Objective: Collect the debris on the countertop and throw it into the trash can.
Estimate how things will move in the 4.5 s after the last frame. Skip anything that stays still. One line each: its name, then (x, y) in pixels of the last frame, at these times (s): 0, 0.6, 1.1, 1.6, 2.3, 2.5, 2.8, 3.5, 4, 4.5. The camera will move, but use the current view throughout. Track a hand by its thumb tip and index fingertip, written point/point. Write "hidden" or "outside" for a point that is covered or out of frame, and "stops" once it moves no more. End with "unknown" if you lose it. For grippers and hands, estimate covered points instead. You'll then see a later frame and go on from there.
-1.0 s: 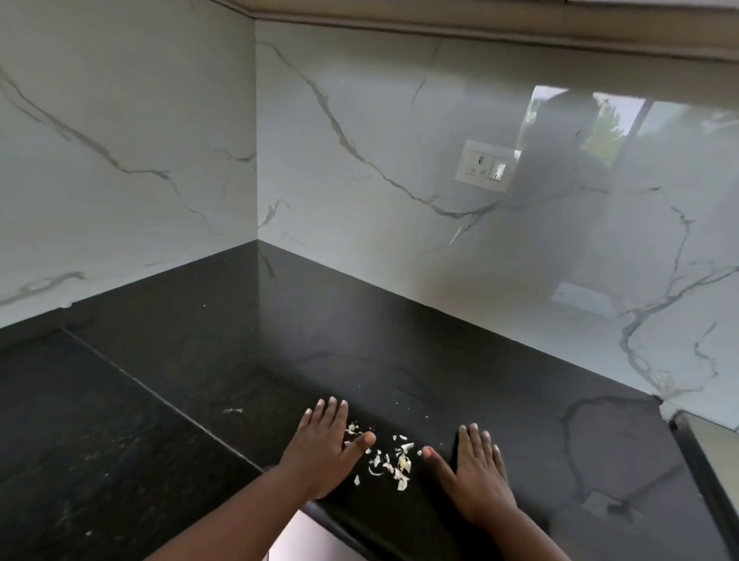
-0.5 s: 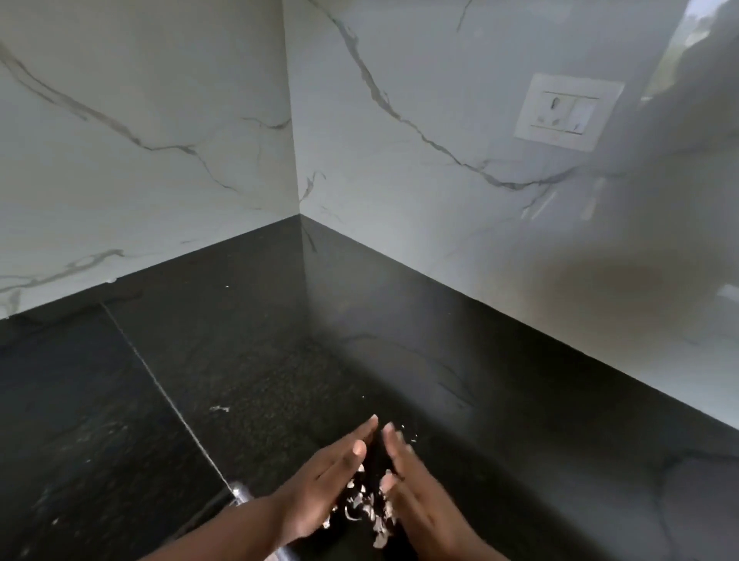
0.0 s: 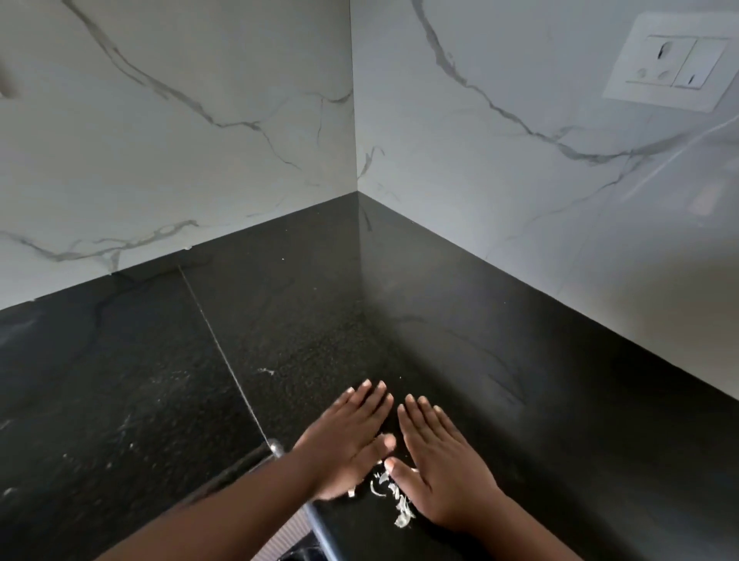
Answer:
pile of white peel scraps: (390, 490) (380, 505) (370, 518) (356, 501) (337, 542) (332, 553) outside hidden hidden outside
left hand: (393, 439)/(394, 387) (365, 500)/(364, 495) (287, 472)/(305, 485) outside (337, 521)/outside (337, 516)/(337, 548) (346, 514)/outside (333, 510)/(341, 548) (325, 547)/outside outside
right hand: (387, 454)/(403, 418) (360, 518)/(381, 439) (433, 541)/(419, 500) (338, 515)/(401, 455) (289, 522)/(298, 512) (272, 534)/(282, 510) (350, 510)/(380, 471) (247, 558)/(301, 485) outside outside

